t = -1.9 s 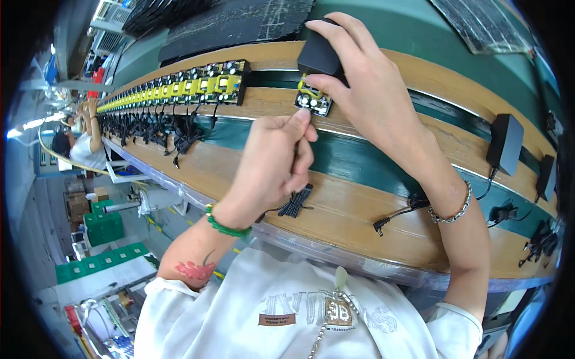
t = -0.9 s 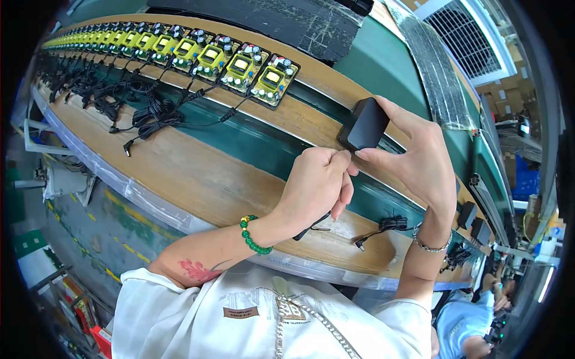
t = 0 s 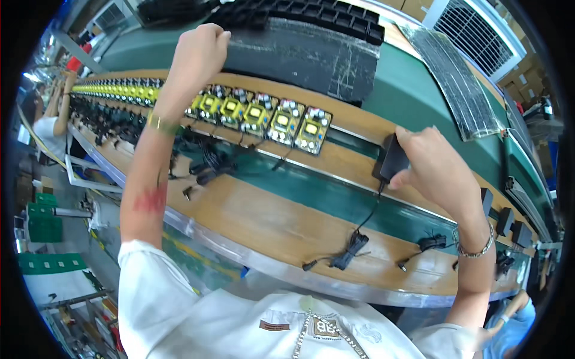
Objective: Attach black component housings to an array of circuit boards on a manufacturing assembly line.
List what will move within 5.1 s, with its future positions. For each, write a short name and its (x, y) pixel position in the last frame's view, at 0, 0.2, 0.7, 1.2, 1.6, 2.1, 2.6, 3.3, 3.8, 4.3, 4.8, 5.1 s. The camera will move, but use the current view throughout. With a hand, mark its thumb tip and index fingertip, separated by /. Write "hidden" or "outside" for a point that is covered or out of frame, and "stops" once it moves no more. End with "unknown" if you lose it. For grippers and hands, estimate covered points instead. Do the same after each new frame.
black plastic housing: (392, 159) (395, 160) (395, 160) (474, 202) (482, 209) stops
black plastic housing: hidden hidden (332, 35) (360, 59) (379, 80) (425, 104) (460, 150) (331, 111) (397, 150) (412, 154) stops
black plastic housing: hidden hidden (277, 29) (319, 57) stops
circuit board with cable: (313, 130) (313, 130) (313, 130) (313, 130) (313, 130) (313, 130) (313, 130) (323, 146) (387, 181) (402, 183) stops
left hand: (234, 34)/(223, 42) (240, 6)/(218, 9) (305, 47)/(279, 35) (374, 56)/(362, 32) (373, 78)/(376, 51) (408, 111)/(423, 89) (430, 187)/(448, 144) (310, 178)/(308, 170) (383, 194)/(381, 189) (393, 189)/(398, 205) (391, 189)/(393, 208) (389, 192)/(388, 213)
right hand: (405, 184)/(409, 143) (402, 187)/(408, 141) (406, 191)/(410, 146) (475, 221)/(485, 189) (442, 190)/(449, 155) (443, 180)/(449, 149) (449, 206)/(472, 125) (330, 128)/(327, 78) (392, 161)/(404, 124) (402, 171)/(417, 135) stops

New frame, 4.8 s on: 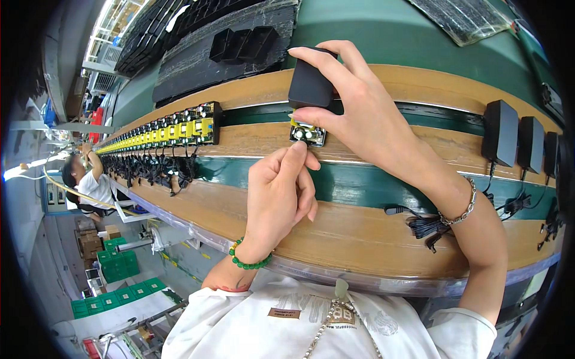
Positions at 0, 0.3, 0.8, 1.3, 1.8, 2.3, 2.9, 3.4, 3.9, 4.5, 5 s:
black plastic housing: (312, 79) (312, 81) (313, 79) (332, 103) (362, 94) (362, 100) (321, 90) stops
black plastic housing: (260, 43) (260, 43) (260, 43) (260, 43) (260, 43) (260, 43) (290, 29) (301, 119) (262, 76) (294, 71) (288, 76)
circuit board with cable: (208, 124) (208, 124) (208, 124) (208, 124) (208, 124) (208, 124) (208, 124) (208, 124) (288, 115) (316, 126) (307, 132)
left hand: (297, 144)/(316, 168) (298, 149)/(312, 177) (299, 152)/(307, 181) (312, 152)/(327, 179) (323, 152)/(340, 177) (279, 156)/(278, 154) (239, 92)/(234, 81) (233, 185)/(221, 171) (241, 165)/(232, 151) (280, 167)/(295, 164) (286, 139)/(304, 161)
right hand: (305, 112)/(296, 56) (305, 113)/(296, 56) (304, 114)/(294, 56) (314, 138)/(290, 70) (328, 139)/(310, 71) (335, 140)/(332, 93) (339, 150)/(327, 21) (256, 181)/(232, 99) (261, 107)/(220, 84) (311, 108)/(264, 76) (307, 109)/(263, 76)

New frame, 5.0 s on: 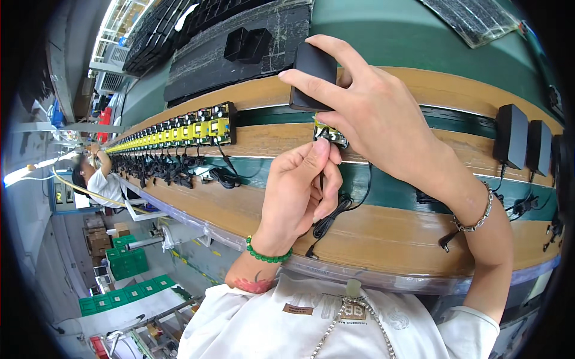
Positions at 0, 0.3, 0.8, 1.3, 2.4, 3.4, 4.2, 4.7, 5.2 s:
black plastic housing: (314, 76) (313, 76) (312, 75) (271, 74) (252, 119) (268, 108) (274, 106) (299, 110) (290, 118)
black plastic housing: (256, 45) (256, 45) (256, 45) (256, 45) (256, 45) (256, 45) (256, 45) (256, 45) (229, 39)
circuit board with cable: (331, 131) (331, 130) (330, 129) (288, 130) hidden hidden hidden hidden hidden
left hand: (318, 140)/(336, 161) (320, 142)/(335, 165) (315, 139)/(331, 161) (281, 142)/(299, 168) (259, 147)/(278, 167) (279, 151)/(298, 174) (286, 152)/(307, 171) (193, 90)/(191, 86) (228, 48)/(219, 48)
right hand: (337, 110)/(297, 76) (334, 106)/(294, 75) (335, 106)/(294, 73) (297, 105)/(253, 74) (281, 122)/(220, 86) (302, 136)/(256, 74) (291, 122)/(280, 71) (326, 138)/(305, 82) outside

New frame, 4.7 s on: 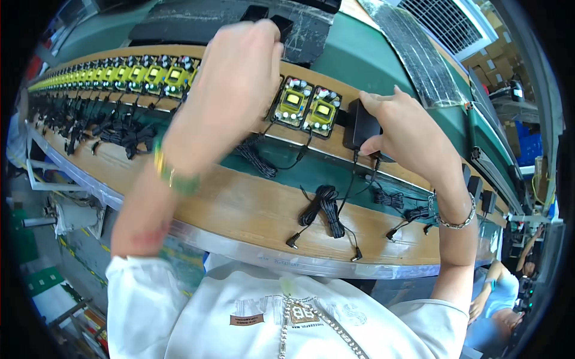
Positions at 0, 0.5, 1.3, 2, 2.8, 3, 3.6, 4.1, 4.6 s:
black plastic housing: (281, 26) (283, 24) (377, 77) (371, 82) (335, 87) (335, 87) (334, 88) (333, 87) (332, 112)
circuit board with cable: (322, 112) (322, 112) (322, 112) (322, 112) (327, 129) (325, 128) (324, 129) (322, 130) hidden
left hand: (278, 53)/(268, 46) (272, 29)/(264, 23) (335, 127)/(326, 116) (328, 160)/(329, 144) (311, 149)/(317, 140) (302, 154)/(312, 156) (312, 135)/(320, 160) (310, 135)/(316, 161) (315, 143)/(326, 166)
right hand: (371, 151)/(369, 109) (414, 47)/(419, 35) (352, 132)/(386, 37) (348, 126)/(393, 40) (331, 121)/(352, 62) (333, 122)/(353, 63) (332, 120)/(352, 65) (328, 121)/(347, 64) (328, 147)/(335, 81)

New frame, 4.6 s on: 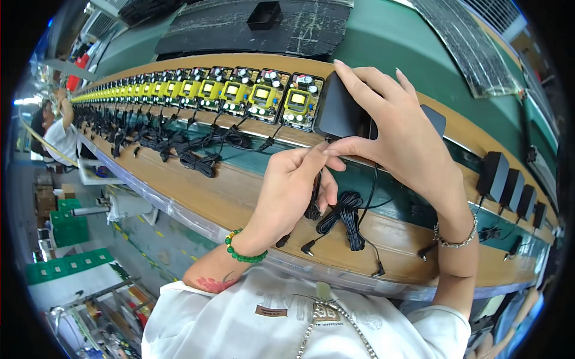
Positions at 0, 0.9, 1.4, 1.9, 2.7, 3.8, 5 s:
black plastic housing: (339, 106) (352, 102) (375, 122) (382, 121) (372, 140) stops
black plastic housing: (264, 15) (264, 15) (269, 11) (310, 26) (320, 46) (350, 79) (348, 79)
circuit board with cable: (300, 101) (300, 101) (300, 101) (300, 101) (300, 101) (337, 123) (337, 124)
left hand: (322, 143)/(337, 170) (342, 157)/(344, 177) (259, 21)/(248, 18) (298, 36)/(287, 5) (275, 141)/(260, 109) (296, 149)/(307, 155) (318, 143)/(330, 164)
right hand: (339, 147)/(336, 69) (359, 136)/(366, 87) (381, 154)/(384, 106) (393, 156)/(381, 85) (296, 95)/(295, 19) (344, 108)/(338, 58) (346, 110)/(340, 64)

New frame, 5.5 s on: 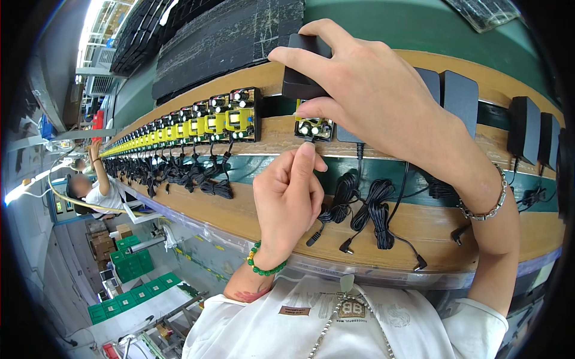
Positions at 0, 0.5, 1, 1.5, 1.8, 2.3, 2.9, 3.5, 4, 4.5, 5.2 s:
black plastic housing: (306, 70) (303, 75) (296, 112) (308, 109) (310, 105) (352, 117) stops
black plastic housing: hidden hidden hidden hidden hidden hidden outside (271, 3) (238, 18) (203, 97) (323, 65)
black plastic housing: hidden hidden hidden hidden hidden hidden (282, 1) hidden hidden hidden (270, 19)
circuit board with cable: (243, 115) (243, 115) (243, 115) (243, 115) (243, 115) (243, 115) (243, 115) (243, 115) (243, 115) (243, 115) (331, 116)
left hand: (305, 146)/(322, 174) (307, 144)/(325, 177) (319, 147)/(341, 172) (323, 147)/(346, 170) (306, 180)/(307, 168) (207, 286)/(180, 290) (196, 237)/(181, 235) (221, 78)/(221, 68) (223, 27)/(280, 37) (124, 56)/(222, 31) (308, 163)/(303, 142)
right hand: (310, 89)/(303, 60) (324, 115)/(286, 67) (329, 129)/(300, 67) (332, 127)/(334, 66) (340, 123)/(349, 79) (289, 12)/outside (283, 16)/outside (327, 29)/outside (269, 59)/outside (184, 137)/(130, 38) (329, 100)/(296, 41)

